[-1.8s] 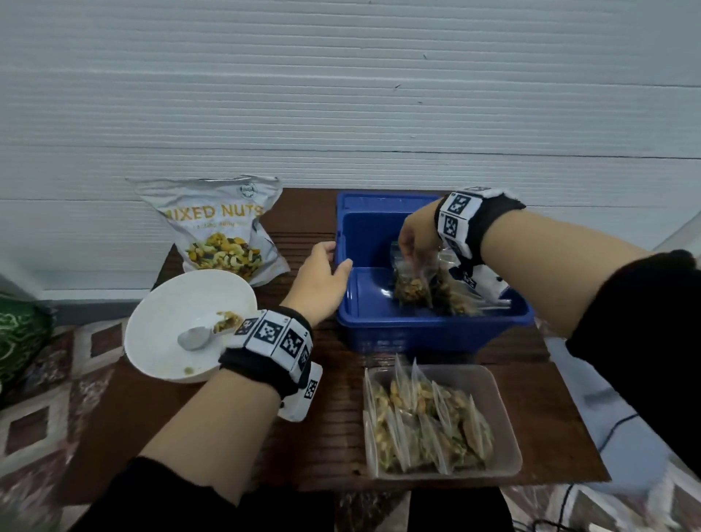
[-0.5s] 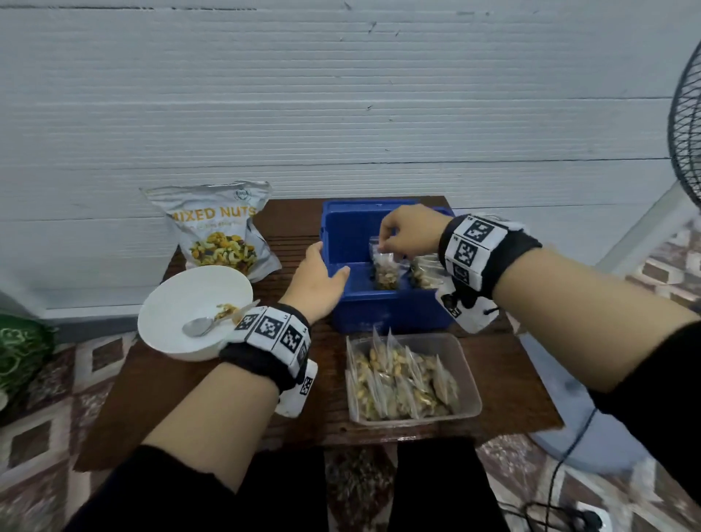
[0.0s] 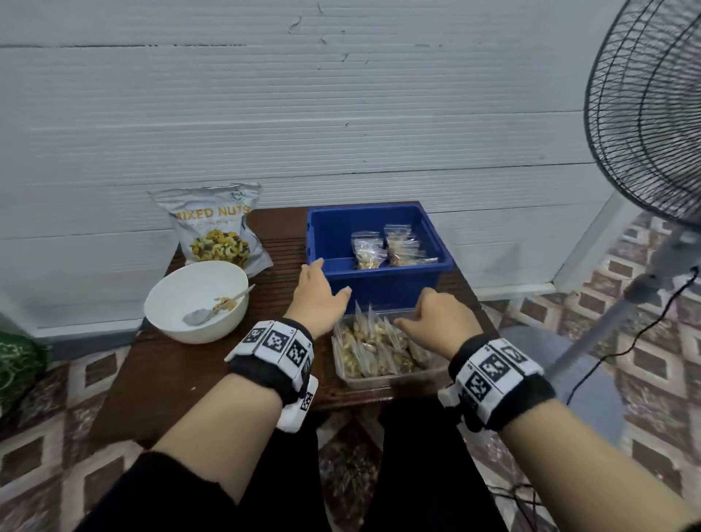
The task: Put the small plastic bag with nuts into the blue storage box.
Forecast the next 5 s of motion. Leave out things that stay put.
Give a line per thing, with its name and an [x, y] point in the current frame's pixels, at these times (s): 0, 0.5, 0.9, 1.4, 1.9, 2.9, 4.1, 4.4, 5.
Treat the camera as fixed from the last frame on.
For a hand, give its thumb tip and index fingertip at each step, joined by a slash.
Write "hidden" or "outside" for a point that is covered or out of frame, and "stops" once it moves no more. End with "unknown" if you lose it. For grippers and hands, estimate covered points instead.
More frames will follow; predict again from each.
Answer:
small clear zip bag of nuts: [418, 351] [413, 317] [390, 306] [389, 308] [394, 309] [369, 257] [368, 248] stops
small clear zip bag of nuts: hidden hidden hidden hidden hidden hidden hidden [361, 318] [360, 279]
left hand: [349, 289]/[319, 261] [388, 307]/[382, 280] [383, 289]/[384, 294] [390, 289]/[389, 294] [386, 289]/[387, 289] [312, 245]/[302, 237] [320, 264]/[304, 250] [328, 279]/[311, 262] [345, 270]/[349, 267]
right hand: [393, 322]/[416, 316] [424, 310]/[425, 302] [407, 293]/[408, 293] [402, 296]/[402, 297] [397, 291]/[399, 296] [376, 240]/[368, 243] [347, 303]/[363, 303] [355, 322]/[369, 323] [373, 260]/[371, 266]

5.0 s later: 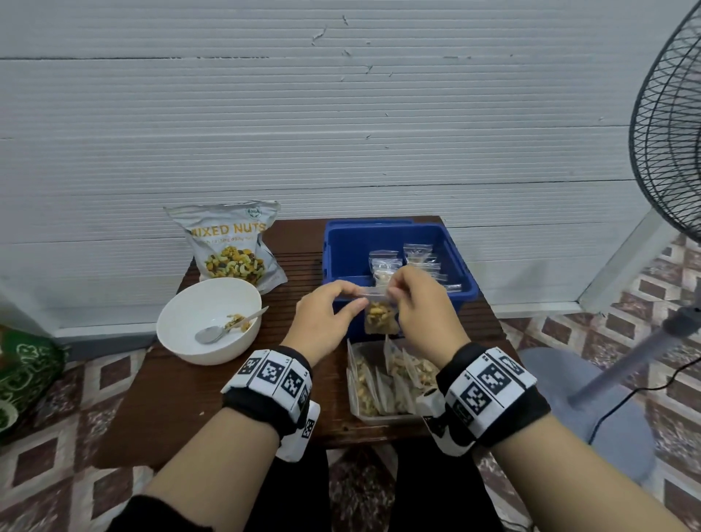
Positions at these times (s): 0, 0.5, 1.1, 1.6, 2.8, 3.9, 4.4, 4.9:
small clear zip bag of nuts: [379, 312] [383, 318] [381, 321] [384, 319] [395, 284] stops
small clear zip bag of nuts: hidden hidden hidden hidden hidden hidden [404, 363] [414, 332]
left hand: [364, 301]/[368, 299] [371, 304]/[373, 302] [375, 303]/[373, 303] [371, 305]/[372, 304] [330, 268]/[328, 260] [341, 297]/[332, 278] [353, 312]/[340, 286] [390, 320]/[392, 297]
right hand: [394, 292]/[392, 299] [399, 298]/[399, 303] [394, 304]/[398, 310] [392, 305]/[395, 308] [395, 272]/[395, 271] [394, 346]/[416, 349] [399, 358]/[416, 356] [427, 324]/[420, 311]

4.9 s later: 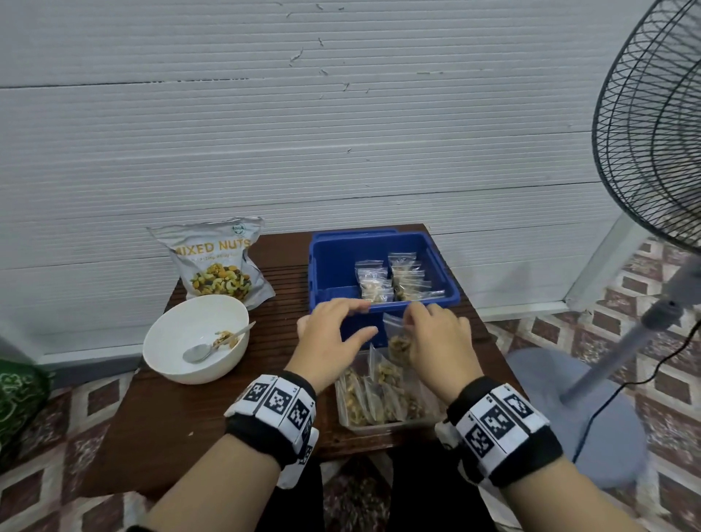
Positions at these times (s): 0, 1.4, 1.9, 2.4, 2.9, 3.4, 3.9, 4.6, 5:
small clear zip bag of nuts: [399, 339] [371, 343] [383, 262] [384, 296] [380, 299] [375, 301] [385, 297] [378, 298] [378, 298]
small clear zip bag of nuts: hidden hidden [387, 371] [387, 371] [387, 371] [387, 371] [387, 371] [370, 364] [370, 349]
left hand: [375, 328]/[376, 305] [364, 326]/[366, 325] [319, 279]/[327, 280] [319, 279]/[324, 280] [321, 280]/[325, 282] [322, 283]/[325, 285] [323, 284]/[326, 287] [338, 321]/[339, 312] [350, 330]/[357, 310]
right hand: [411, 330]/[404, 318] [376, 328]/[380, 334] [389, 243]/[393, 245] [392, 290]/[386, 289] [388, 300]/[387, 301] [386, 305]/[384, 304] [393, 293]/[385, 289] [356, 363]/[383, 366] [372, 338]/[381, 328]

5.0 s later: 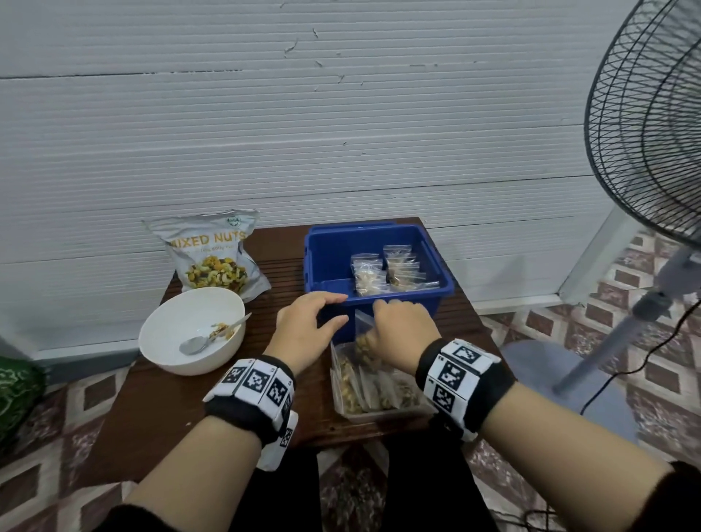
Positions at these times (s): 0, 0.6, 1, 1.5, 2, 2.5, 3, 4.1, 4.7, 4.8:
small clear zip bag of nuts: [366, 339] [356, 324] [362, 325] [363, 326] [351, 242] [335, 270] stops
small clear zip bag of nuts: hidden hidden hidden hidden hidden hidden hidden [345, 361] [348, 320] [347, 311]
left hand: [345, 319]/[352, 300] [346, 304]/[346, 312] [345, 309]/[346, 308] [348, 307]/[348, 307] [306, 280]/[304, 266] [306, 260]/[299, 251] [309, 255]/[304, 246] [321, 294]/[303, 279] [330, 288]/[329, 291] [342, 294]/[342, 292]
right hand: [367, 327]/[376, 318] [368, 307]/[368, 311] [362, 310]/[364, 309] [362, 312]/[363, 312] [348, 229]/[346, 226] [339, 245]/[331, 257] [332, 239]/[335, 241] [349, 350]/[322, 345] [358, 297]/[358, 304] [361, 290]/[360, 297]

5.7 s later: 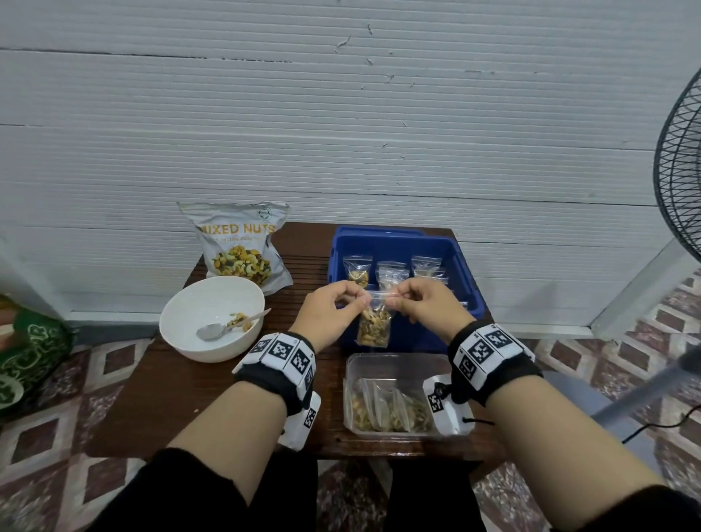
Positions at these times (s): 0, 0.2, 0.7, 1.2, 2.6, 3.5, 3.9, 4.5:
small clear zip bag of nuts: [375, 321] [370, 320] [368, 323] [375, 319] [350, 275] [353, 284] stops
small clear zip bag of nuts: [358, 409] [358, 409] [358, 409] [358, 409] [358, 409] [358, 409] [359, 395] [374, 326]
left hand: [367, 299]/[368, 303] [366, 299]/[366, 301] [372, 302]/[374, 303] [369, 297]/[368, 296] [332, 269]/[322, 247] [335, 295]/[313, 283] [333, 306]/[321, 296] [357, 314]/[360, 315]
right hand: [384, 304]/[387, 303] [383, 303]/[388, 304] [379, 307]/[381, 307] [382, 299]/[387, 303] [362, 260]/[361, 260] [354, 381]/[332, 381] [360, 367]/[357, 371] [383, 300]/[380, 302]

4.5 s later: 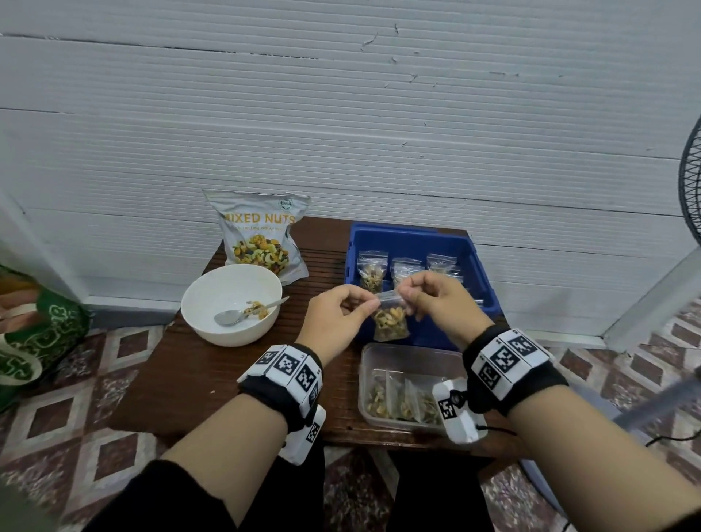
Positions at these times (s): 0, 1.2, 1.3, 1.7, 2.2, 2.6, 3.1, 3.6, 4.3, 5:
small clear zip bag of nuts: [390, 317] [388, 316] [385, 316] [400, 255] [378, 273] [370, 285] stops
small clear zip bag of nuts: hidden hidden hidden hidden hidden hidden hidden [395, 396] [383, 331] [381, 319]
left hand: [375, 304]/[377, 305] [383, 295]/[381, 296] [385, 295]/[381, 295] [346, 266]/[346, 266] [350, 261]/[344, 253] [350, 260]/[344, 253] [352, 265]/[341, 258] [362, 295]/[342, 281] [371, 295]/[370, 299] [373, 301]/[374, 304]
right hand: [400, 292]/[397, 294] [395, 296]/[395, 298] [393, 298]/[393, 300] [408, 236]/[410, 239] [382, 257]/[378, 259] [377, 261]/[371, 267] [375, 243]/[376, 246] [388, 363]/[376, 362] [398, 311]/[397, 315] [390, 299]/[390, 286]

